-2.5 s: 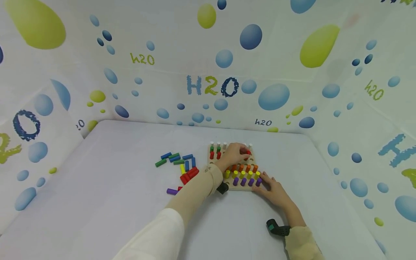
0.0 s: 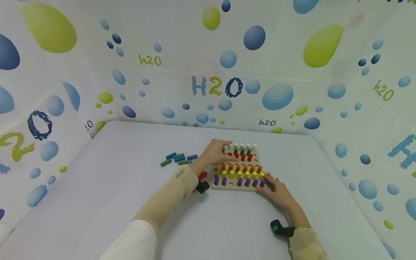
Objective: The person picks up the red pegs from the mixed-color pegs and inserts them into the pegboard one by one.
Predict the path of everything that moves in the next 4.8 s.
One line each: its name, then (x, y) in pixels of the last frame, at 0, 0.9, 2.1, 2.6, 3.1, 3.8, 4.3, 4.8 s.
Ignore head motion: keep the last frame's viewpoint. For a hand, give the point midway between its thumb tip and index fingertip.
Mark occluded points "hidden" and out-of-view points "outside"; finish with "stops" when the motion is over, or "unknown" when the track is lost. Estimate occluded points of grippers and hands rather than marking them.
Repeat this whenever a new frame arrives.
red peg: (188, 180) (188, 180) (189, 181) (190, 180) (196, 172) (217, 149) (241, 144) (250, 145)
left hand: (230, 150) (197, 161) (186, 183) (182, 184) (192, 177) (213, 150) (237, 145) (247, 146)

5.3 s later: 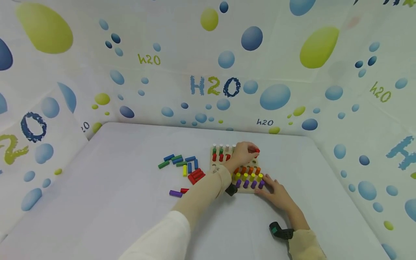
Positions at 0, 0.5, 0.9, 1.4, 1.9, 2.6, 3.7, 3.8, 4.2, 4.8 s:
left hand: (254, 152) (253, 154) (253, 157) (252, 158) (251, 155) (236, 145) (206, 155) (205, 156) (200, 163) (195, 168)

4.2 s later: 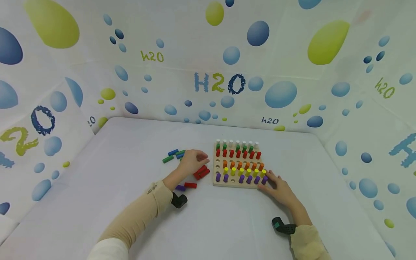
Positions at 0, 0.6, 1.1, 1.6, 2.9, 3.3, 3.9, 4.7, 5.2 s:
red peg: (202, 168) (201, 167) (203, 167) (203, 157) (218, 156) stops
left hand: (203, 159) (198, 164) (198, 168) (200, 159) (215, 156) (215, 158) (209, 155) (203, 164) (202, 171)

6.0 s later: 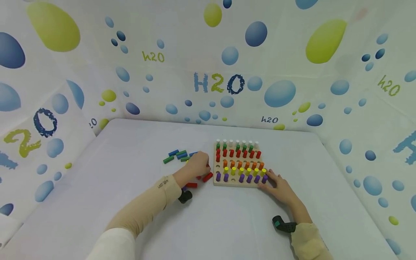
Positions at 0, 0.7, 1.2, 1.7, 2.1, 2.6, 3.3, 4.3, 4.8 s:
red peg: (207, 167) (213, 145) (217, 144) (226, 149) (226, 153) (225, 154) (225, 156) stops
left hand: (203, 168) (210, 147) (214, 146) (222, 150) (223, 153) (222, 154) (222, 156) (215, 155) (210, 160)

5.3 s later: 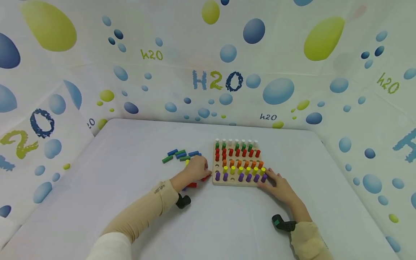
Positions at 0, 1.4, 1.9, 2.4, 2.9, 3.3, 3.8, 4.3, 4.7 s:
red peg: (206, 176) (204, 177) (207, 169) (210, 154) (216, 142) (221, 140) (231, 147) (233, 150) (233, 153)
left hand: (205, 172) (203, 176) (205, 168) (209, 156) (214, 144) (218, 142) (229, 148) (230, 150) (230, 154)

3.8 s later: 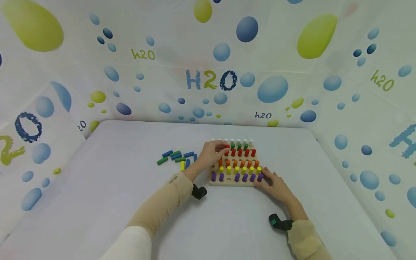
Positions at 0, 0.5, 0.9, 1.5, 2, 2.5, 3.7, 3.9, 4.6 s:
red peg: (227, 147) (228, 150) (229, 153) stops
left hand: (224, 148) (225, 150) (226, 154) (224, 156) (222, 153) (212, 145) (191, 172) (188, 175) (186, 182)

